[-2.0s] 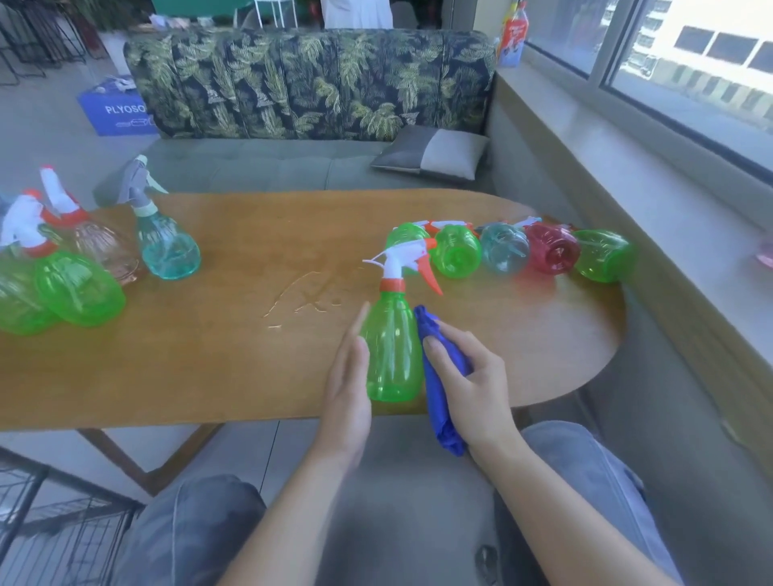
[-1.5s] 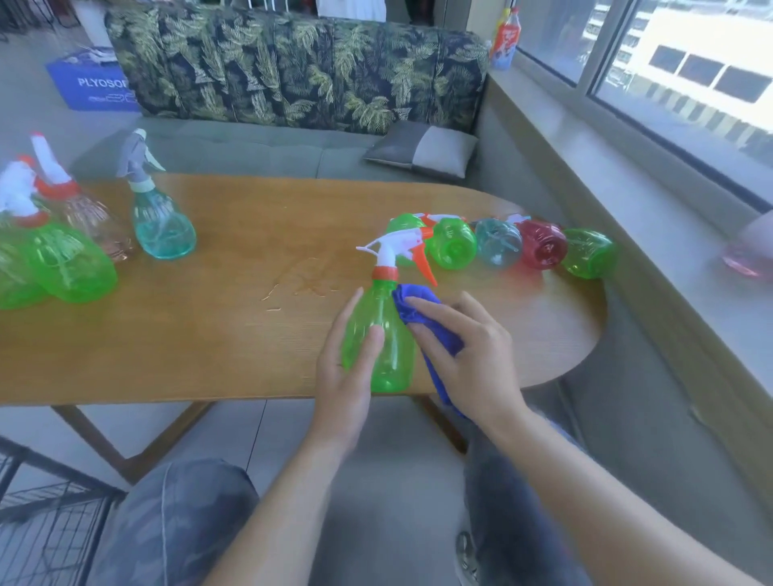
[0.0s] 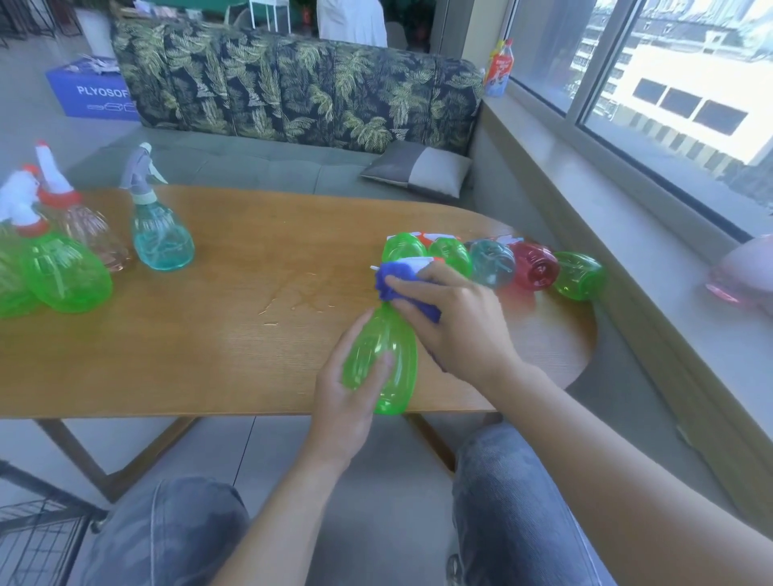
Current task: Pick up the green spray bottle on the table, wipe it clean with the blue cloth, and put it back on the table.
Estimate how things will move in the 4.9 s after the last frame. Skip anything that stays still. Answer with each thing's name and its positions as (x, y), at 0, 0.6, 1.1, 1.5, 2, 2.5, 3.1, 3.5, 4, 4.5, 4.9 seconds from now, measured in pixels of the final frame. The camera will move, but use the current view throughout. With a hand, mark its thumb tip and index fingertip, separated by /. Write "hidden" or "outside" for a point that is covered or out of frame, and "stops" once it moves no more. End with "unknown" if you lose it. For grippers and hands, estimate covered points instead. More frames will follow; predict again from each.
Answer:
green spray bottle: (385, 347) (384, 344) (376, 339) (382, 341) (386, 343) (394, 349) (371, 285) (408, 159) outside hidden hidden
blue cloth: (405, 288) (416, 279) (432, 285) (437, 281) (464, 277) (468, 289) (437, 310) (514, 232) outside hidden hidden
left hand: (395, 349)/(377, 308) (389, 348)/(373, 305) (384, 340)/(363, 302) (383, 343)/(367, 301) (391, 347)/(376, 304) (403, 358)/(390, 313) (370, 275)/(355, 243) (464, 232)/(384, 81) unknown
right hand: (396, 297)/(390, 280) (406, 288)/(404, 270) (428, 296)/(423, 278) (429, 293)/(425, 274) (450, 266)/(448, 249) (454, 267)/(448, 255) (425, 292)/(411, 273) (501, 141)/(475, 116) unknown

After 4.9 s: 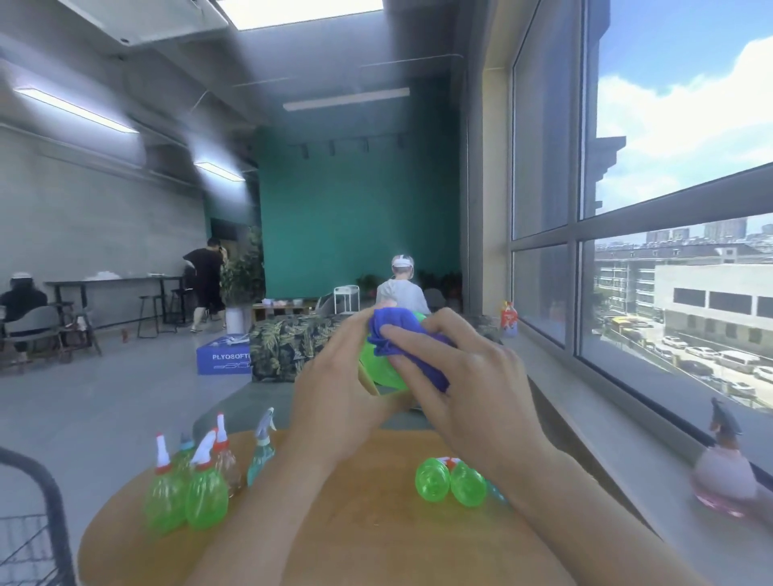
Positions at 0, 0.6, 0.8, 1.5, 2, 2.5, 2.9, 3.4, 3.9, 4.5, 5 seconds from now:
green spray bottle: (382, 360) (379, 346) (382, 327) (372, 339) (387, 344) (377, 370) (355, 406) (316, 452) (259, 496) (255, 491) (247, 488)
blue cloth: (408, 341) (419, 325) (381, 353) (418, 340) (456, 357) (441, 413) (418, 464) (370, 498) (348, 526) (334, 525) (338, 530)
left hand: (422, 391)/(397, 310) (419, 382)/(380, 298) (395, 382)/(379, 296) (411, 374)/(370, 294) (417, 388)/(381, 300) (358, 354)/(368, 329) (367, 430)/(335, 387) (328, 457)/(312, 435) (280, 502)/(246, 485) (265, 508)/(240, 490) (284, 517)/(267, 502)
right hand: (397, 350)/(389, 327) (408, 330)/(398, 312) (377, 362)/(362, 345) (412, 348)/(399, 333) (435, 317)/(424, 306) (421, 373)/(409, 365) (400, 426)/(389, 430) (358, 469)/(348, 472) (338, 502)/(331, 504) (325, 505)/(317, 506) (328, 510)/(321, 508)

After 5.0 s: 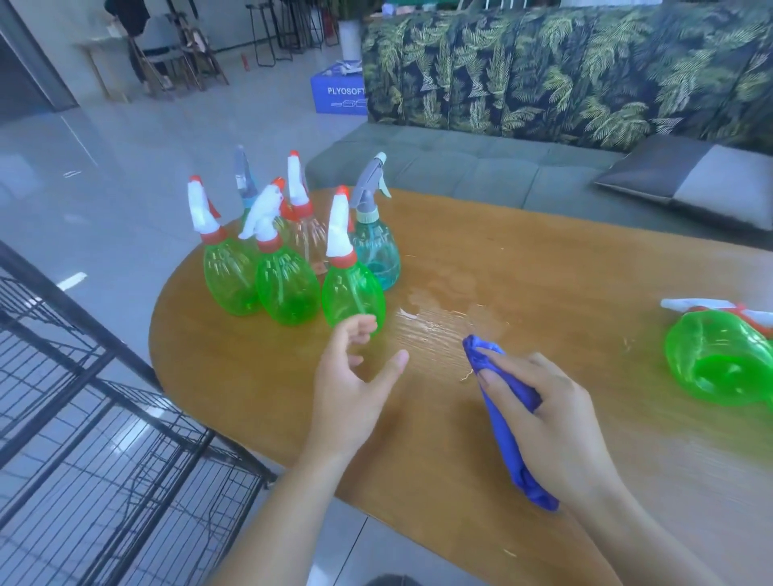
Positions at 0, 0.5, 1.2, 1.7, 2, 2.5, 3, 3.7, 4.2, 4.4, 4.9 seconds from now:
green spray bottle: (717, 354) (717, 354) (716, 353) (688, 348) (702, 424) (696, 512) (709, 573) (665, 528) (638, 501) (687, 553) (657, 517)
blue cloth: (506, 420) (569, 432) outside outside outside outside outside outside outside outside outside
left hand: (402, 352)/(374, 322) (438, 347)/(412, 306) (754, 411)/(721, 320) (762, 387)/(687, 307) (766, 501)/(656, 400) outside/(678, 451) outside/(682, 448) (578, 510)/(648, 429) (561, 491)/(615, 426) (611, 525)/(677, 460) (587, 498)/(640, 441)
right hand: (487, 375)/(473, 368) (546, 378)/(532, 374) outside outside outside outside outside outside/(737, 423) outside outside outside

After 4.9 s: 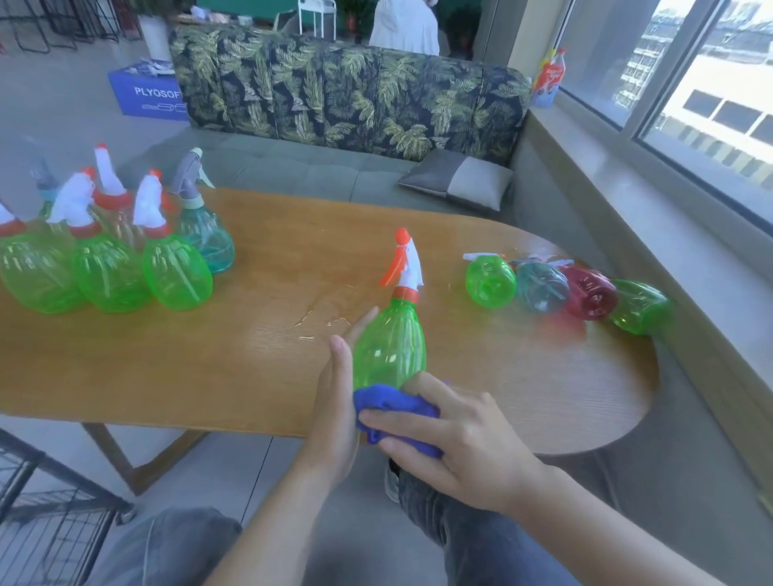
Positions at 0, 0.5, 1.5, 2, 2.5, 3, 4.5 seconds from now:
blue cloth: (396, 414) (450, 404) (403, 372) (421, 344) (437, 332) (386, 402) (427, 327)
left hand: (338, 326)/(378, 306) (407, 351)/(386, 303) (345, 328)/(389, 309) (352, 332)/(391, 308) (341, 319)/(385, 301) (322, 320)/(379, 308) (371, 330)/(387, 298)
right hand: (387, 423)/(368, 402) (450, 361)/(439, 338) (395, 379)/(380, 355) (409, 334)/(396, 314) (427, 325)/(413, 299) (374, 415)/(358, 389) (424, 317)/(410, 289)

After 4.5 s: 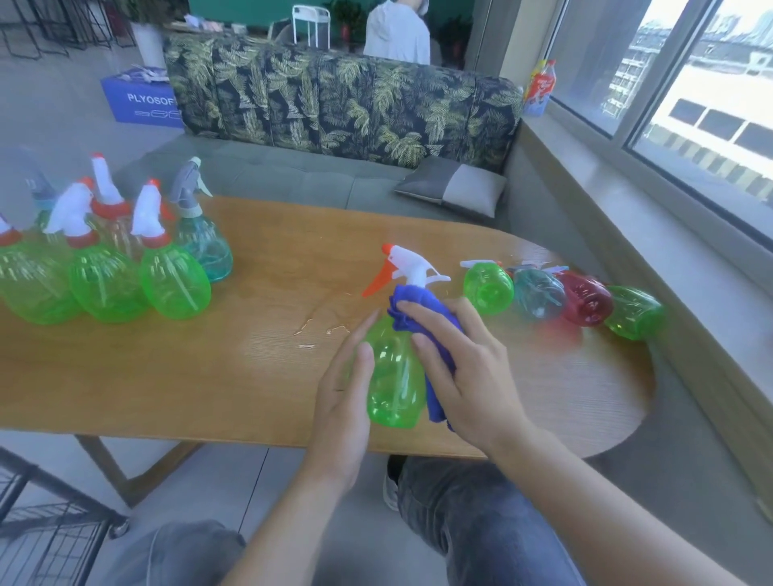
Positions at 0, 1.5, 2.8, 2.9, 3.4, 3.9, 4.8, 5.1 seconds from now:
green spray bottle: (396, 359) (385, 371) (391, 356) (389, 354) (381, 361) (390, 365) (373, 352) (376, 337)
blue cloth: (426, 336) (411, 368) (438, 415) (446, 394) (396, 374) (425, 345) (386, 383) (385, 406)
left hand: (371, 340)/(386, 307) (357, 342)/(378, 321) (381, 351)/(376, 312) (373, 344)/(370, 308) (357, 344)/(372, 315) (371, 342)/(377, 311) (351, 338)/(365, 308) (352, 324)/(365, 292)
right hand: (424, 326)/(409, 298) (406, 359)/(391, 335) (436, 377)/(422, 356) (443, 354)/(428, 333) (390, 380)/(371, 355) (411, 324)/(398, 296) (376, 385)/(356, 361) (376, 422)/(354, 397)

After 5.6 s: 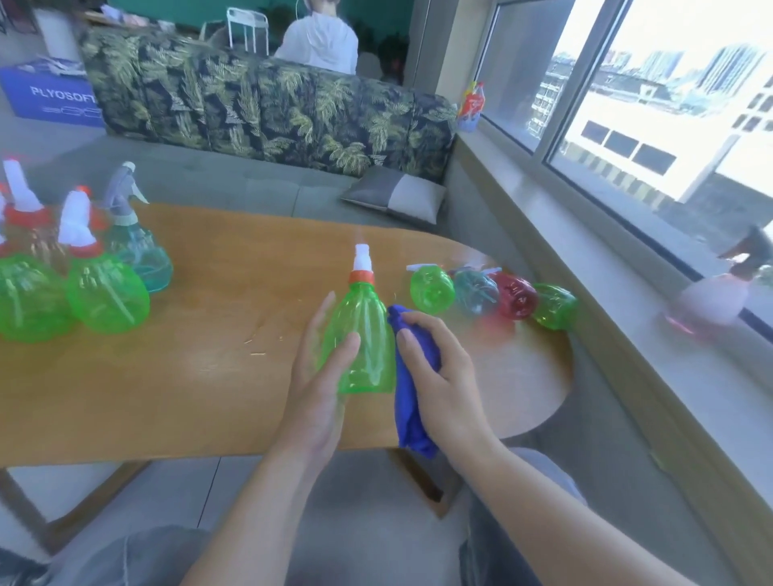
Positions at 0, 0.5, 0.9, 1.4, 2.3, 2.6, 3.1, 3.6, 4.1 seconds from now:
green spray bottle: (361, 331) (379, 327) (427, 324) (388, 322) (389, 350) (383, 338) (376, 321) (387, 333) (387, 324)
blue cloth: (411, 377) (417, 363) (459, 313) (405, 362) (423, 337) (395, 363) (425, 353) (420, 355) (389, 365)
left hand: (365, 331)/(341, 290) (379, 320)/(361, 288) (424, 318)/(410, 284) (380, 312)/(371, 286) (386, 335)/(383, 312) (372, 331)/(370, 311) (399, 330)/(361, 298) (380, 325)/(375, 299) (372, 321)/(375, 296)
right hand: (404, 334)/(397, 319) (405, 335)/(401, 319) (454, 287)/(442, 265) (404, 367)/(386, 350) (420, 323)/(408, 302) (390, 369)/(376, 349) (426, 330)/(418, 314) (416, 331)/(411, 315) (384, 373)/(368, 353)

